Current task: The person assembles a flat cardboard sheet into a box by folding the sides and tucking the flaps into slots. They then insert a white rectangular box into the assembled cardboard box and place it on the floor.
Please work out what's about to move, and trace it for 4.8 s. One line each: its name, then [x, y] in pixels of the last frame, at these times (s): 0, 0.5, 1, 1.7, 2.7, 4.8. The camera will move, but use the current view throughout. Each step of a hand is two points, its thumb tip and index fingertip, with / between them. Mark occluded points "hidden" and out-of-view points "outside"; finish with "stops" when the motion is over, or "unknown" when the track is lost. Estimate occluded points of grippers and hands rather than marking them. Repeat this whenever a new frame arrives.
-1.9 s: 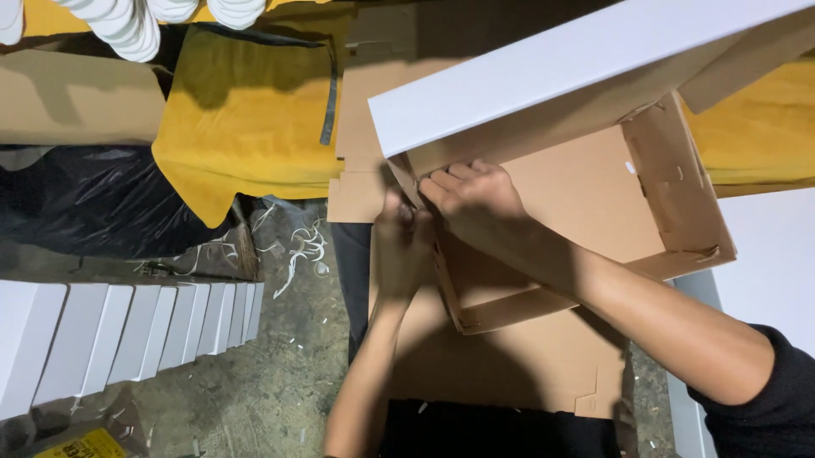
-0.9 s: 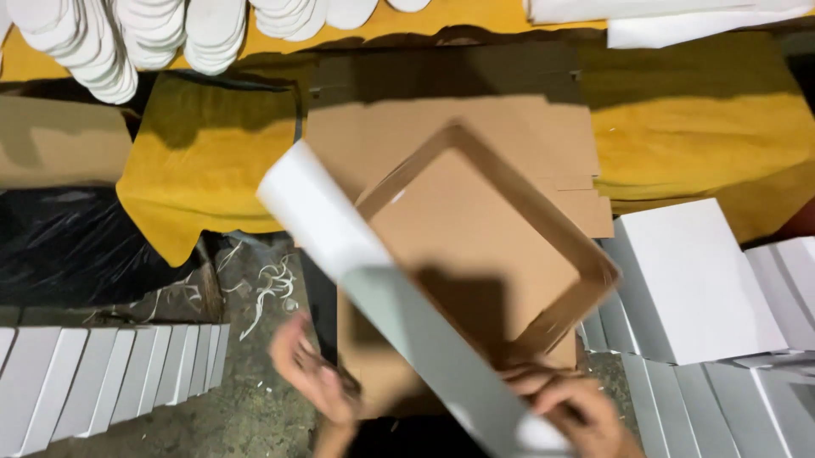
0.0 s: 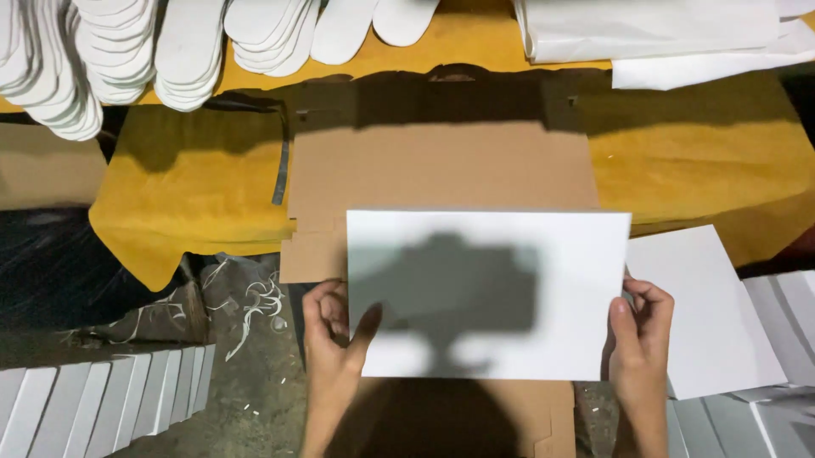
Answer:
white cardboard shoebox with brown interior: [486, 295] [485, 288] [483, 269] [474, 285] [295, 403] outside
left hand: [374, 314]/[339, 284] [364, 221]/[361, 203] [364, 222]/[360, 201] [361, 226]/[357, 202] outside outside
right hand: [626, 308]/[630, 285] [604, 223]/[585, 207] [609, 231]/[590, 214] [588, 225]/[569, 197] [468, 299]/[457, 280] unknown

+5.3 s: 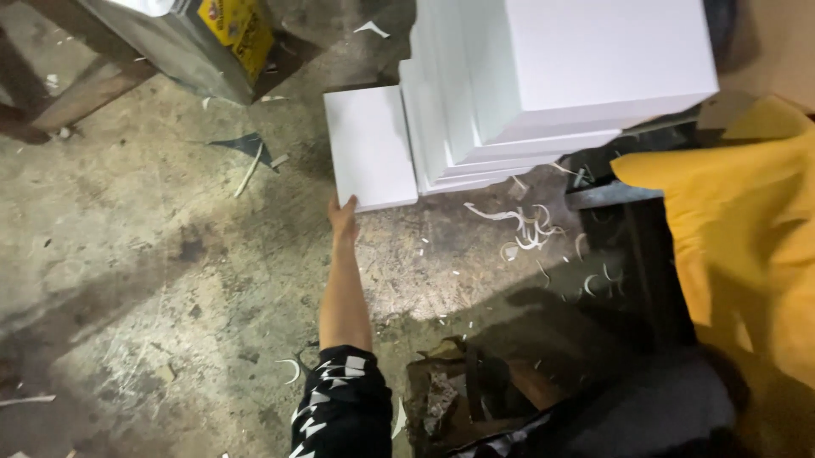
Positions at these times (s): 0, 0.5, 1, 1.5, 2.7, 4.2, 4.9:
left hand: [355, 191]/[338, 191] [507, 327]/[489, 290] outside outside outside outside outside

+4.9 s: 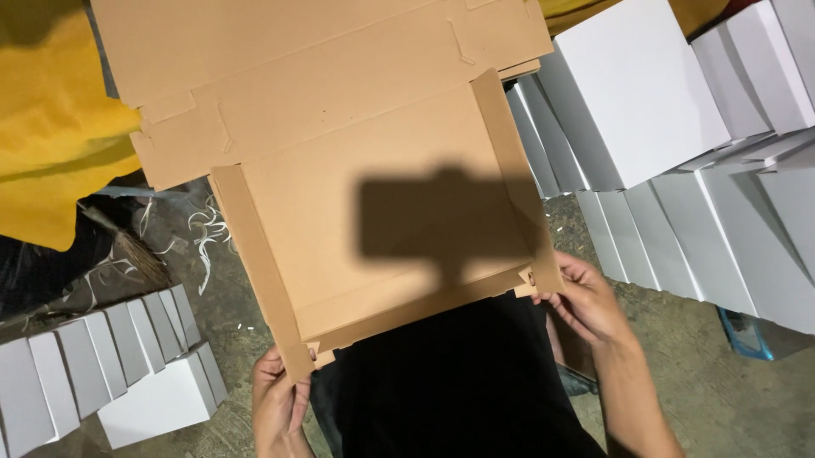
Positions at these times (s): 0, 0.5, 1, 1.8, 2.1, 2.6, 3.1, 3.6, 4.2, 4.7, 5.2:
brown and white die-cut cardboard box blank: [357, 140] [357, 128] [350, 117] [353, 111] [356, 110] [357, 110] [356, 113] [359, 107] [352, 102] [374, 113] [361, 103]
left hand: [307, 359]/[301, 333] [275, 347]/[261, 319] [290, 297]/[293, 300] [352, 332]/[339, 296] [340, 295]/[310, 286] [338, 285]/[348, 269] [338, 284]/[351, 270] [333, 284]/[337, 271] [332, 304]/[347, 284] [209, 202]/[164, 189] [288, 136]/[259, 113]
right hand: [540, 277]/[527, 264] [540, 265]/[528, 245] [505, 216]/[510, 215] [497, 277]/[473, 243] [480, 243]/[510, 222] [464, 239]/[458, 230] [465, 238]/[458, 230] [458, 241]/[461, 232] [471, 260]/[468, 243] [532, 51]/[547, 28] [413, 81]/[424, 53]

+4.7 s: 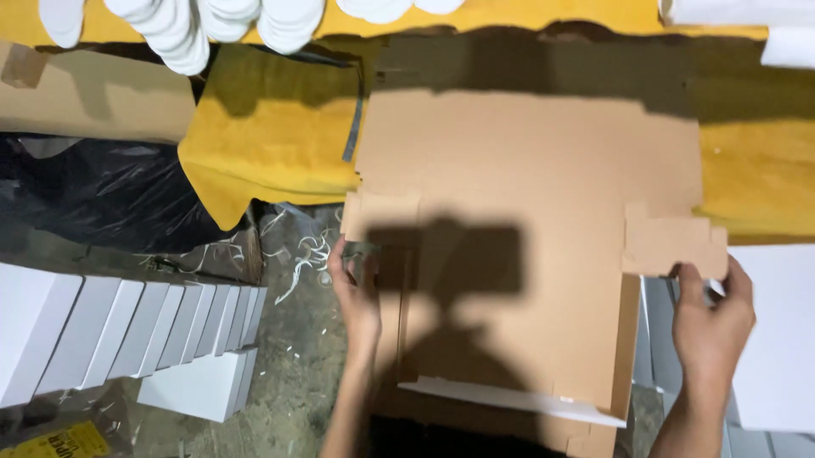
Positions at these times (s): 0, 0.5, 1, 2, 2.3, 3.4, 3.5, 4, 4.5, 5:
brown and white die-cut cardboard box blank: [522, 248] [516, 231] [500, 233] [499, 250] [507, 254] [499, 252] [500, 250] [529, 235] [547, 245] [538, 238]
left hand: [370, 260]/[346, 237] [453, 240]/[440, 215] [387, 162]/[359, 149] [387, 173]/[358, 149] [478, 209]/[483, 181] [490, 109]/[476, 113] [448, 103]/[449, 103] [340, 178]/[322, 174] [262, 253]/[268, 252] [445, 74]/[426, 83]
right hand: [692, 269]/[711, 256] [577, 248]/[590, 228] [643, 182]/[674, 163] [593, 188]/[566, 181] [567, 175]/[563, 176] [526, 123]/[535, 88] [535, 85]/[550, 83] [590, 140]/[606, 97] [562, 93]/[566, 82] [562, 93]/[578, 91]

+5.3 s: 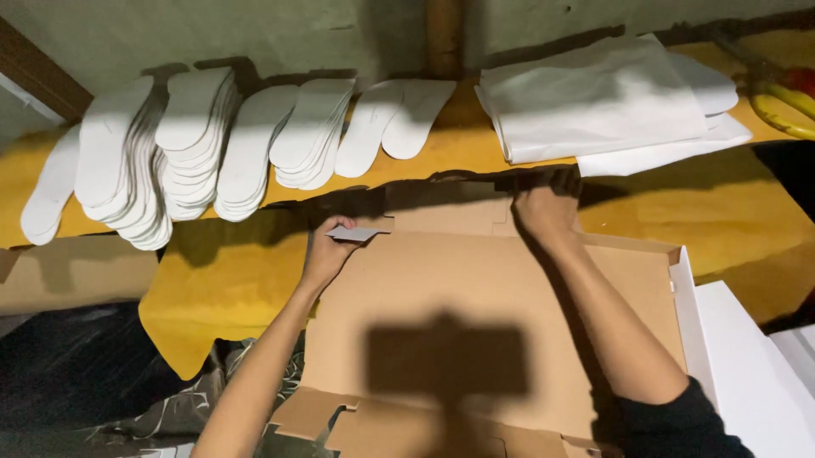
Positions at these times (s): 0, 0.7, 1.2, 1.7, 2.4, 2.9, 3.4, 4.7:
brown and white die-cut cardboard box blank: [490, 331] [496, 329] [506, 328] [499, 332] [504, 332] [511, 347] [515, 343] [506, 321]
left hand: [363, 240]/[354, 231] [294, 418]/[314, 366] [371, 435]/[376, 429] [434, 452]/[452, 439] [432, 453]/[450, 440] outside outside outside/[397, 441]
right hand: [521, 195]/[533, 209] outside/[543, 438] [591, 429]/[594, 434] [501, 448]/[502, 444] [496, 451]/[504, 442] outside outside outside/[552, 442]

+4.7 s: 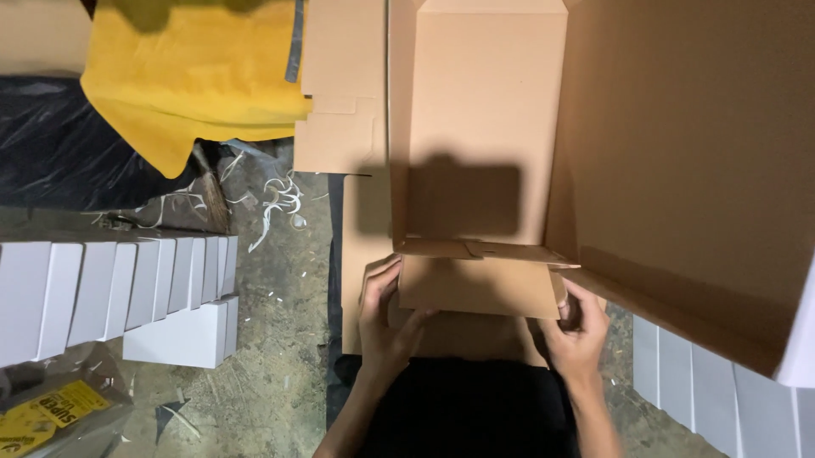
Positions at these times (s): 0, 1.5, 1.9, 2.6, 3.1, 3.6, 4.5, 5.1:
brown and white die-cut cardboard box blank: [554, 146] [555, 163] [510, 161] [450, 125] [420, 109] [426, 121] [430, 111] [457, 136]
left hand: [434, 305]/[401, 260] [519, 291]/[565, 267] [532, 299]/[566, 233] [547, 173]/[549, 163] [525, 152]/[530, 124] [504, 276]/[503, 269] [498, 303]/[495, 281] [370, 307]/[374, 291]
right hand: [539, 305]/[560, 279] [558, 289]/[559, 289] [566, 260]/[573, 249] [576, 194]/[574, 196] [576, 210]/[557, 198] [519, 289]/[535, 288] [514, 283]/[518, 273] [702, 160]/[704, 158]

